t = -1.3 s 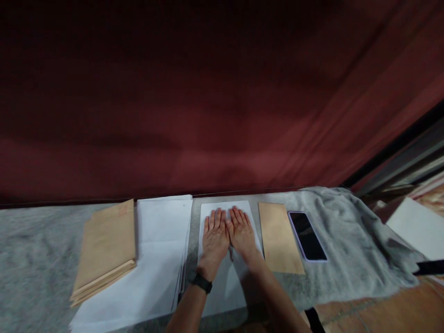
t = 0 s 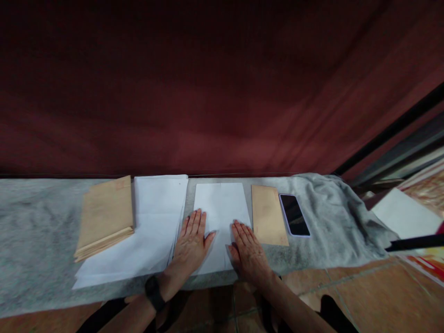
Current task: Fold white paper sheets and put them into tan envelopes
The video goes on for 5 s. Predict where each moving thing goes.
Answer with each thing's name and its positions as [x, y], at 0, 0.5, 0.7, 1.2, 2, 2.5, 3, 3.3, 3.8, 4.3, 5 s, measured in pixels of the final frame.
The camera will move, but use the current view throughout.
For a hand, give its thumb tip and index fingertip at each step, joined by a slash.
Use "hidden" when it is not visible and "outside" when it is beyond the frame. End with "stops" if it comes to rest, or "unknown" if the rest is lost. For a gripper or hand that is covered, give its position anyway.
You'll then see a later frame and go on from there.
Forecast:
white paper sheet: [220, 223] [220, 223] [220, 223] [220, 224] [210, 216] [220, 182] [217, 217] [216, 227] [215, 230] [217, 217] [218, 220]
left hand: [212, 233]/[206, 214] [215, 241]/[211, 222] [204, 221]/[199, 209] [204, 213]/[200, 216] [199, 202]/[202, 196] [188, 195]/[187, 195] [190, 218]/[193, 214] [191, 233]/[201, 223] [188, 239]/[197, 232] [192, 225]/[195, 217] [215, 219]/[215, 205]
right hand: [233, 247]/[232, 227] [233, 250]/[233, 229] [236, 243]/[232, 228] [241, 230]/[234, 221] [238, 213]/[236, 216] [251, 203]/[252, 202] [245, 219]/[243, 215] [247, 229]/[237, 223] [247, 238]/[235, 234] [245, 226]/[244, 214] [240, 222]/[241, 210]

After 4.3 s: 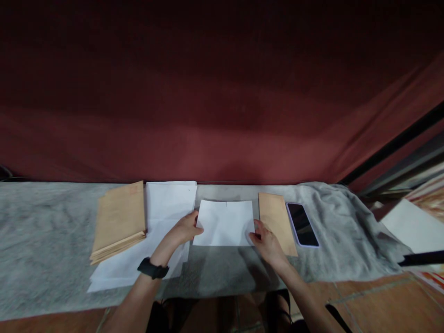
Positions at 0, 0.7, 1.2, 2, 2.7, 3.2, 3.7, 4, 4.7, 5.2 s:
left hand: [201, 231]/[204, 223] [223, 226]/[224, 212] [221, 239]/[221, 220] [218, 238]/[210, 221] [214, 224]/[207, 210] [210, 225]/[201, 211] [220, 238]/[222, 219] [218, 240]/[213, 222] [214, 245]/[211, 225] [216, 257]/[214, 234]
right hand: [253, 234]/[251, 222] [249, 230]/[249, 217] [226, 246]/[230, 225] [240, 246]/[248, 225] [228, 247]/[234, 225] [226, 247]/[232, 226] [227, 249]/[224, 230] [230, 249]/[236, 227] [238, 248]/[250, 228] [230, 258]/[239, 235]

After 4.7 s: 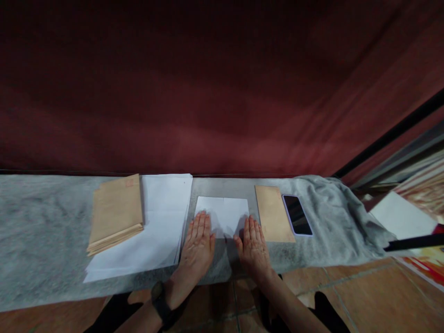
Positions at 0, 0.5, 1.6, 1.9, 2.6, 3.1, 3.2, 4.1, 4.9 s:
left hand: [212, 235]/[209, 216] [214, 246]/[211, 225] [219, 220]/[222, 205] [216, 216]/[214, 201] [210, 216]/[203, 202] [220, 216]/[224, 202] [219, 214]/[223, 201] [207, 210]/[201, 199] unknown
right hand: [235, 237]/[247, 219] [227, 247]/[237, 225] [223, 218]/[224, 206] [227, 216]/[232, 203] [236, 218]/[248, 205] [222, 213]/[224, 202] [224, 212]/[225, 202] [235, 214]/[245, 201] [217, 241]/[223, 217]

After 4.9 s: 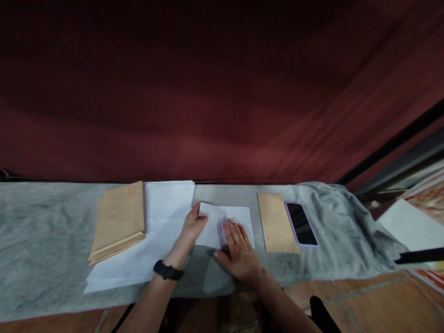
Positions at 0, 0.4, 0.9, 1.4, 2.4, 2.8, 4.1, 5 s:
white paper sheet: [224, 226] [237, 209] [233, 225] [226, 230] stops
right hand: [218, 251]/[225, 226] [249, 217]/[241, 209] [254, 219]/[256, 215] [253, 234]/[252, 221] [231, 233]/[237, 217] [235, 233]/[245, 216] [229, 224]/[232, 210] [233, 240]/[238, 220]

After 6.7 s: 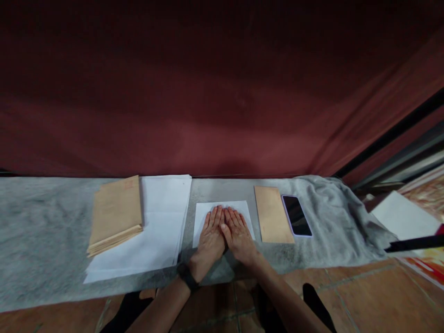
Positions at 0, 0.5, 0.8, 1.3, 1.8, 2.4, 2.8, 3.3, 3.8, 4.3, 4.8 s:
left hand: [221, 228]/[225, 211] [218, 217]/[216, 202] [215, 217]/[207, 203] [215, 225]/[209, 208] [217, 233]/[213, 215] [213, 231]/[206, 215] [215, 233]/[212, 214] [217, 239]/[217, 219] [213, 229]/[206, 212] [223, 223]/[227, 206] [216, 217]/[213, 203]
right hand: [223, 227]/[224, 211] [227, 217]/[232, 204] [231, 219]/[240, 204] [232, 226]/[241, 209] [229, 236]/[235, 216] [234, 236]/[245, 216] [233, 238]/[240, 217] [230, 242]/[237, 221] [235, 236]/[245, 217] [226, 219]/[227, 208] [230, 217]/[236, 204]

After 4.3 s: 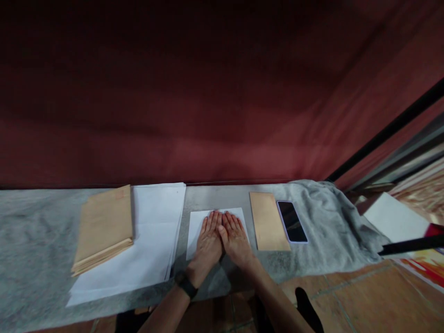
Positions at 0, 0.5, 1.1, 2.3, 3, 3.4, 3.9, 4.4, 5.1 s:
white paper sheet: [218, 231] [218, 231] [218, 231] [224, 237] [236, 214] [226, 225] [217, 230] stops
left hand: [219, 233]/[223, 215] [211, 226]/[208, 212] [201, 225]/[195, 213] [202, 223]/[199, 224] [211, 220]/[208, 213] [201, 224]/[198, 204] [192, 219]/[195, 200] [203, 223]/[206, 209] [216, 241]/[219, 222]
right hand: [221, 229]/[222, 216] [226, 226]/[231, 212] [231, 227]/[240, 212] [208, 271]/[216, 235] [251, 220]/[239, 213] [247, 223]/[247, 218] [240, 237]/[239, 232] [245, 238]/[246, 229] [222, 244]/[225, 225]

